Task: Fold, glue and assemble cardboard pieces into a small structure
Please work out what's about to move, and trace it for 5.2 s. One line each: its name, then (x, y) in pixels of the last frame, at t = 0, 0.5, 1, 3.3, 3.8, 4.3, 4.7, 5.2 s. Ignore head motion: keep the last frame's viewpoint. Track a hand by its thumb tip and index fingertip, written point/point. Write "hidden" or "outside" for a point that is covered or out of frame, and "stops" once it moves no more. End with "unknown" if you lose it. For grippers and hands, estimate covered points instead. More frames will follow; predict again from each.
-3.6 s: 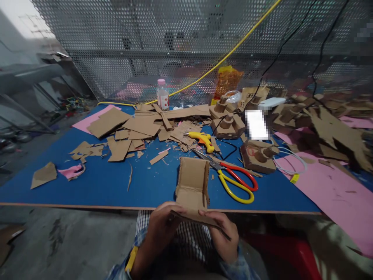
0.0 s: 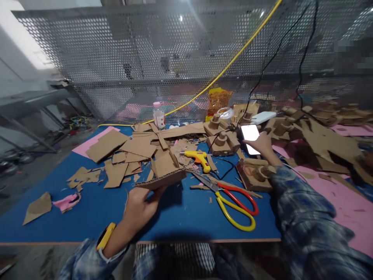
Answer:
folded cardboard box piece with long flap: (163, 173) (187, 182) (186, 163) (191, 188) (190, 197) (198, 170) (186, 170) (197, 177)
left hand: (161, 188)/(164, 186) (175, 195)/(184, 186) (166, 160)/(169, 145) (190, 169)/(202, 157) (186, 185)/(202, 166) (173, 182)/(196, 143) (181, 151)/(183, 140) (182, 178)/(197, 172)

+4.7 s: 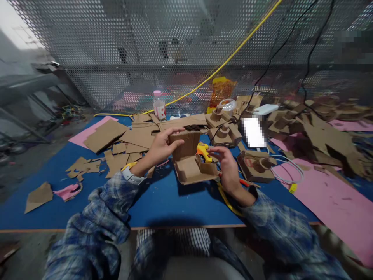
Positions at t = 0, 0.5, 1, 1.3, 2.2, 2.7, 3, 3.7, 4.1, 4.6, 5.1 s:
folded cardboard box piece with long flap: (191, 160) (205, 166) (187, 211) (191, 210) (191, 209) (187, 192) (188, 192) (197, 278) (189, 233) (189, 137) (190, 145)
left hand: (186, 141)/(187, 130) (191, 167)/(206, 161) (178, 259)/(189, 245) (179, 245)/(187, 233) (182, 233)/(194, 226) (183, 216)/(186, 216) (183, 215)/(185, 216) (181, 267)/(201, 263) (175, 180)/(193, 158) (189, 128)/(186, 118) (187, 121)/(186, 118)
right hand: (224, 160)/(212, 148) (210, 156)/(199, 151) (206, 235)/(194, 228) (206, 242)/(195, 233) (202, 233)/(191, 225) (195, 216)/(188, 218) (194, 218)/(192, 222) (209, 261)/(196, 253) (198, 165)/(184, 157) (196, 125)/(192, 119) (195, 120)/(190, 112)

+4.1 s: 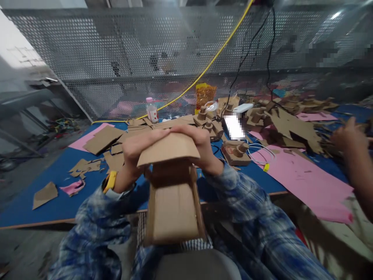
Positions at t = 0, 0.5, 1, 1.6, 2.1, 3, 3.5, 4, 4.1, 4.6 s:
folded cardboard box piece with long flap: (173, 183) (175, 128) (178, 137) (179, 140) (176, 134) (179, 140) (177, 133) (182, 149) (183, 149) (179, 145)
left hand: (161, 148)/(172, 134) (174, 121)/(172, 115) (173, 118)/(173, 116) (173, 119)/(172, 119) (175, 118)/(169, 125) (171, 113)/(173, 113) (172, 120)/(170, 123) (169, 126)/(176, 125) (172, 126)/(178, 124) (165, 142)/(179, 126)
right hand: (178, 141)/(168, 136) (179, 118)/(176, 114) (180, 117)/(175, 111) (178, 117)/(178, 116) (176, 119)/(181, 125) (178, 115)/(175, 114) (179, 119)/(175, 111) (181, 120)/(179, 122) (182, 121)/(181, 123) (178, 123)/(174, 128)

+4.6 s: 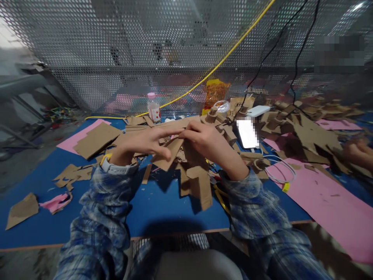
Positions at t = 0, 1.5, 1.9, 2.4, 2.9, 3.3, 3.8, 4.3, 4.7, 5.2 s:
folded cardboard box piece with long flap: (188, 163) (188, 172) (191, 172) (193, 169) (191, 160) (181, 165) (177, 169) (187, 172) (189, 170) (180, 164)
left hand: (171, 162)/(188, 137) (186, 167)/(181, 162) (195, 165)/(195, 166) (191, 152)/(191, 157) (186, 149)/(190, 147) (177, 148)/(191, 141) (175, 157)/(188, 148) (180, 155)/(191, 149) (186, 151)/(193, 143) (173, 139)/(186, 135)
right hand: (188, 133)/(181, 139) (179, 151)/(189, 155) (188, 155)/(196, 162) (190, 144)/(194, 151) (191, 133)/(189, 138) (188, 137)/(185, 140) (180, 143)/(183, 151) (186, 143)/(185, 150) (189, 138)/(187, 143) (188, 134)/(186, 138)

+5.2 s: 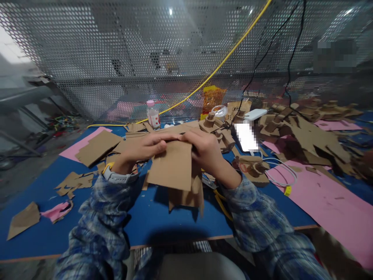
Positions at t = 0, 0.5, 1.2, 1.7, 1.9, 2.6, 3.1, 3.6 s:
folded cardboard box piece with long flap: (178, 170) (184, 178) (182, 189) (195, 176) (183, 171) (181, 162) (182, 158) (181, 158)
left hand: (170, 146)/(183, 141) (178, 141)/(180, 138) (176, 149)/(170, 145) (167, 158)/(177, 148) (182, 162)/(184, 153) (181, 145)/(187, 137) (183, 162)/(185, 126) (178, 160)/(182, 122)
right hand: (185, 141)/(183, 144) (182, 137)/(178, 133) (181, 145)/(177, 145) (185, 146)/(180, 148) (189, 146)/(181, 149) (189, 138)/(180, 135) (178, 146)/(175, 129) (179, 149)/(176, 123)

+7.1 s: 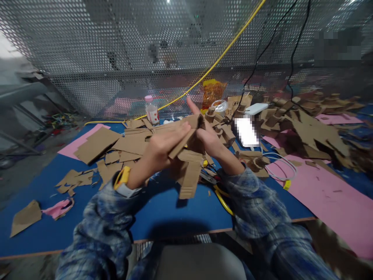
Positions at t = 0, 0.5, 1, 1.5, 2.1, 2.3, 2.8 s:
folded cardboard box piece with long flap: (189, 154) (180, 157) (189, 158) (183, 152) (184, 150) (183, 148) (179, 151)
left hand: (180, 143)/(189, 124) (172, 138)/(185, 122) (188, 159)/(192, 131) (179, 138)/(178, 135) (186, 170)/(185, 120) (183, 161)/(184, 119) (178, 148)/(182, 115)

